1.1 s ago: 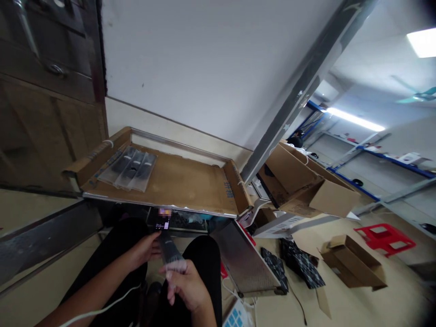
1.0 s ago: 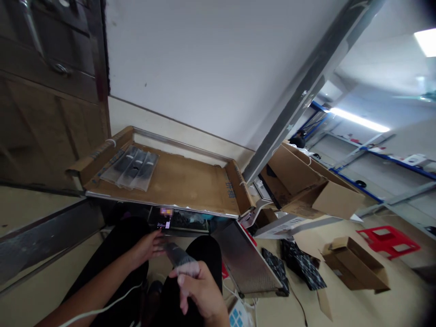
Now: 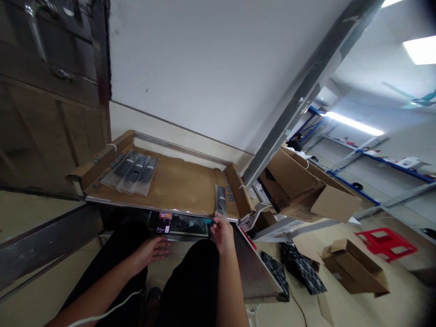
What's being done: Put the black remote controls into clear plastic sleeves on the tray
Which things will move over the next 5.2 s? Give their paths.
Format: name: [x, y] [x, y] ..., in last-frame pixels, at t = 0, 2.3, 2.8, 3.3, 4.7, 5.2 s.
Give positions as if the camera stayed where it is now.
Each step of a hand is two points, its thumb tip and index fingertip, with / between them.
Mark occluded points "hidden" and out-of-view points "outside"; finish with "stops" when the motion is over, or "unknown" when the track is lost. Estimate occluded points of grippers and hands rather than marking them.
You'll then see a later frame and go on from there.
black remote in clear sleeve: [221, 200] [226, 185] stops
black remote with white label: [148, 173] [148, 173] [148, 173] [148, 173] [164, 174] [169, 178]
clear plastic sleeve: [146, 176] [146, 176] [146, 176] [146, 176] [163, 177] [167, 182]
left hand: [165, 235]/[167, 239] [174, 241]/[171, 245] [172, 242]/[169, 246] [173, 242]/[170, 247] [167, 181]/[162, 172] [169, 175]/[165, 175]
right hand: [217, 213]/[216, 214] [222, 195]/[223, 188] [222, 195]/[224, 188] [221, 195]/[225, 188] [218, 193]/[218, 190] [215, 191]/[213, 192]

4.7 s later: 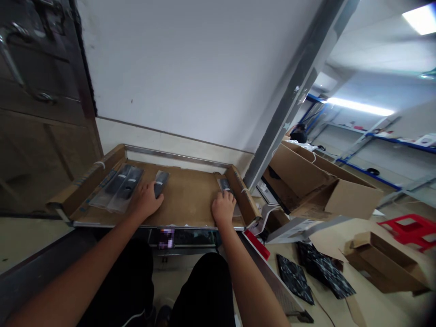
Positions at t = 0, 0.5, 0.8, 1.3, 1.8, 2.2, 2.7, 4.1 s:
black remote with white label: [159, 186] [164, 191] [165, 192] [165, 191] stops
clear plastic sleeve: [158, 190] [162, 195] [163, 196] [164, 196] [164, 196] [164, 196] [164, 196] [168, 196]
left hand: [162, 194]/[157, 185] [164, 187]/[160, 187] [165, 187]/[164, 183] [165, 187]/[163, 183] [166, 187]/[163, 181] [157, 188]/[160, 182] [156, 188]/[161, 181] [160, 176]/[164, 174]
right hand: [218, 200]/[218, 197] [215, 199]/[213, 200] [189, 235]/[184, 235] [165, 248]/[168, 233] [190, 246]/[186, 239] [178, 257]/[181, 240] [170, 243]/[173, 228] [173, 205]/[180, 204]

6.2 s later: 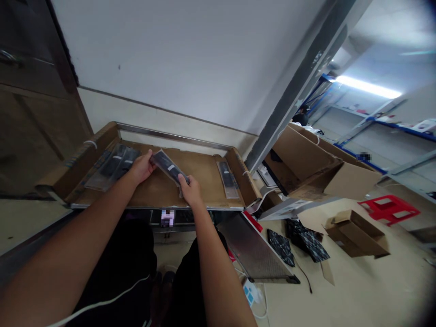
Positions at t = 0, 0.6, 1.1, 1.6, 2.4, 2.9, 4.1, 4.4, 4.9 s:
left hand: [152, 151]/[156, 153] [156, 151]/[159, 155] [156, 151]/[159, 157] [156, 154]/[157, 164] [154, 151]/[155, 157] unknown
right hand: [180, 175]/[181, 184] [184, 173]/[183, 181] [185, 173]/[183, 180] [173, 183]/[180, 180] [170, 184]/[178, 185] stops

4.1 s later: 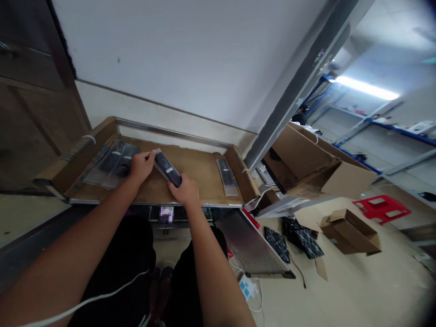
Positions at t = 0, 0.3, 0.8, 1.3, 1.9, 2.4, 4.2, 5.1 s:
black remote with white label: [169, 170] [169, 170] [169, 170] [169, 170] [170, 170] [169, 169] [169, 169] [177, 164]
clear plastic sleeve: [168, 170] [167, 170] [168, 170] [168, 170] [168, 170] [168, 169] [167, 169] [174, 157]

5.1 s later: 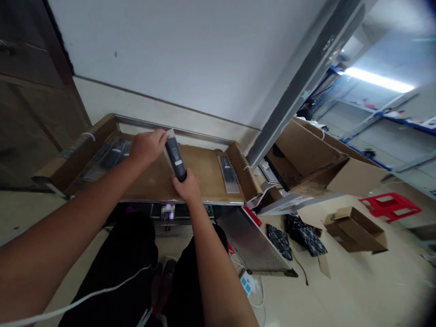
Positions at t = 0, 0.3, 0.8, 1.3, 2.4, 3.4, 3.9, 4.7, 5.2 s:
black remote with white label: [177, 161] [186, 168] [184, 167] [200, 162] [203, 166] stops
clear plastic sleeve: [174, 154] [187, 147] [175, 142] [150, 161] [158, 178] stops
left hand: [168, 135]/[165, 140] [187, 121]/[185, 129] [165, 111]/[169, 120] [142, 126]/[147, 132] [158, 151]/[159, 153] [158, 153]/[160, 154] [158, 152]/[159, 153] [159, 149]/[160, 151] [159, 148]/[161, 150]
right hand: [173, 177]/[181, 176] [178, 175]/[183, 173] [179, 175]/[184, 173] [190, 167]/[195, 169] [201, 173]/[207, 167] unknown

